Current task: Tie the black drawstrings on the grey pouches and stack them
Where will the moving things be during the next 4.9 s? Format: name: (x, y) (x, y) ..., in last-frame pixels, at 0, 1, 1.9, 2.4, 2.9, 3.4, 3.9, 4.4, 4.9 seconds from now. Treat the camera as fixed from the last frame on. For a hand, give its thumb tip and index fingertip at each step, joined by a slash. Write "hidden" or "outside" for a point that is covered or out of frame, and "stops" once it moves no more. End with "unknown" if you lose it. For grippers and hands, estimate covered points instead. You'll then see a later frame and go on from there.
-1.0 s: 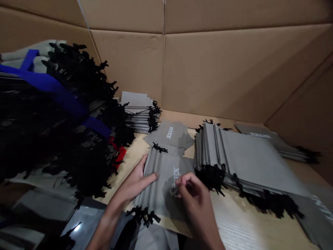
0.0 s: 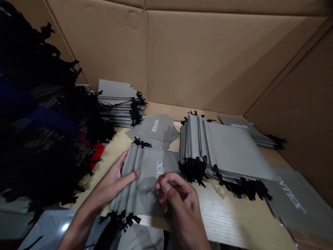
grey INTEX drawstring pouch: (158, 176) (158, 178) (157, 177) (159, 178) (160, 177) (156, 186) (156, 187) (158, 177) (160, 167)
small stack of grey drawstring pouches: (130, 182) (128, 181) (129, 181) (128, 180) (129, 179) (129, 180) (130, 173) (127, 172) (127, 172)
left hand: (141, 167)/(137, 149) (142, 166)/(137, 148) (141, 167)/(138, 149) (142, 167)/(138, 148) (143, 166)/(138, 150) (139, 167)/(137, 151) (140, 161)/(144, 149) (128, 175)/(126, 164) (129, 204)/(126, 204)
right hand: (162, 181)/(158, 187) (163, 177)/(167, 178) (155, 197)/(166, 170) (197, 193)/(189, 194) (193, 191)/(185, 189) (144, 154)/(153, 170) (133, 175)/(147, 168) (138, 164)/(142, 165) (162, 190)/(154, 180)

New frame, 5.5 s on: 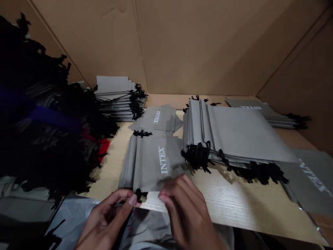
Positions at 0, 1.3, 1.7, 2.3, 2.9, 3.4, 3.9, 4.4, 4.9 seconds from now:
grey INTEX drawstring pouch: (162, 161) (162, 164) (162, 164) (163, 162) (162, 158) (161, 159) (159, 163) (157, 164) (153, 159)
right hand: (163, 194)/(160, 200) (152, 208)/(152, 211) (154, 210)/(150, 215) (152, 206)/(146, 211) (151, 214)/(146, 213) (152, 211)/(147, 215) (156, 210)/(153, 213) (157, 202)/(153, 211) (143, 190)/(135, 183)

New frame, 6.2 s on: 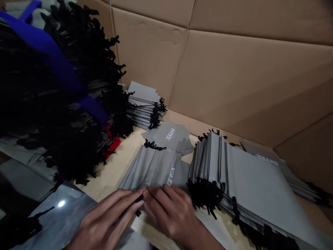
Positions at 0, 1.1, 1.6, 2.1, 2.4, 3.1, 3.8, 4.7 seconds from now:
grey INTEX drawstring pouch: (170, 176) (175, 175) (177, 177) (176, 179) (176, 179) (176, 172) (177, 175) (177, 175)
grey INTEX drawstring pouch: (147, 170) (147, 170) (147, 170) (147, 170) (147, 170) (147, 170) (149, 191) (148, 192)
right hand: (146, 201)/(145, 197) (144, 200)/(149, 200) (146, 203)/(145, 198) (143, 213)/(148, 214) (141, 215)/(145, 215) (151, 194)/(149, 186) (149, 220)/(147, 216) (150, 221)/(149, 216)

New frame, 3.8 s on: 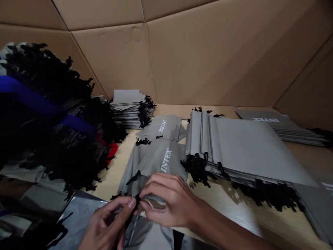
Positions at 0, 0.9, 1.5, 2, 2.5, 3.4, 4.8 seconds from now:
left hand: (137, 198)/(136, 215) (138, 201)/(138, 222) (141, 205)/(139, 225) (141, 206)/(140, 224) (131, 211)/(121, 204) (133, 212)/(129, 213) (140, 205)/(132, 198)
right hand: (144, 203)/(141, 200) (146, 204)/(143, 200) (147, 207)/(142, 202) (150, 210)/(143, 206) (151, 208)/(143, 205) (144, 214)/(145, 207) (143, 206)/(142, 201)

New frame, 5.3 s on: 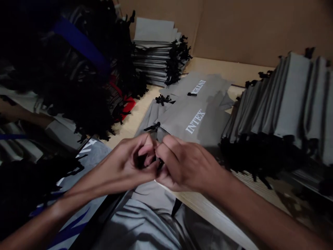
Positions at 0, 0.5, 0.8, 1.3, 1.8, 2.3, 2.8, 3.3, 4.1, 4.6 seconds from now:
grey INTEX drawstring pouch: (165, 135) (168, 134) (168, 135) (171, 132) (173, 134) (174, 132) (174, 130) (178, 130) (180, 132) (181, 134)
left hand: (154, 165)/(140, 158) (154, 158)/(137, 152) (153, 159)/(136, 157) (153, 158)/(136, 163) (161, 158)/(140, 152) (164, 155)/(138, 152) (162, 157)/(136, 158) (161, 157)/(140, 160) (158, 159)/(164, 152) (158, 159)/(155, 172)

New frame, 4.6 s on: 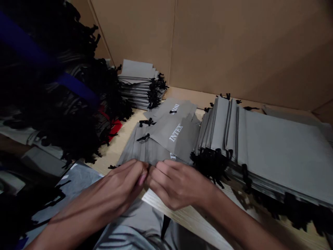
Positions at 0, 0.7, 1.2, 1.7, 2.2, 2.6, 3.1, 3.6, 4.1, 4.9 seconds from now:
grey INTEX drawstring pouch: (160, 153) (153, 151) (157, 152) (155, 150) (153, 151) (147, 153) (146, 147) (149, 146) (148, 145) (150, 146)
left hand: (142, 176)/(139, 188) (143, 171)/(138, 170) (142, 175)/(144, 171) (143, 179)/(138, 170) (146, 179)/(148, 166) (133, 170)/(143, 159) (123, 172)/(123, 161) (126, 171)/(128, 162) (121, 173)/(125, 168) (116, 177)/(122, 175)
right hand: (152, 184)/(150, 181) (151, 172)/(147, 171) (152, 179)/(151, 181) (154, 175)/(146, 175) (148, 173)/(144, 173) (143, 174)/(139, 157) (135, 165)/(130, 160) (138, 165)/(130, 159) (129, 167)/(125, 157) (126, 166)/(126, 160)

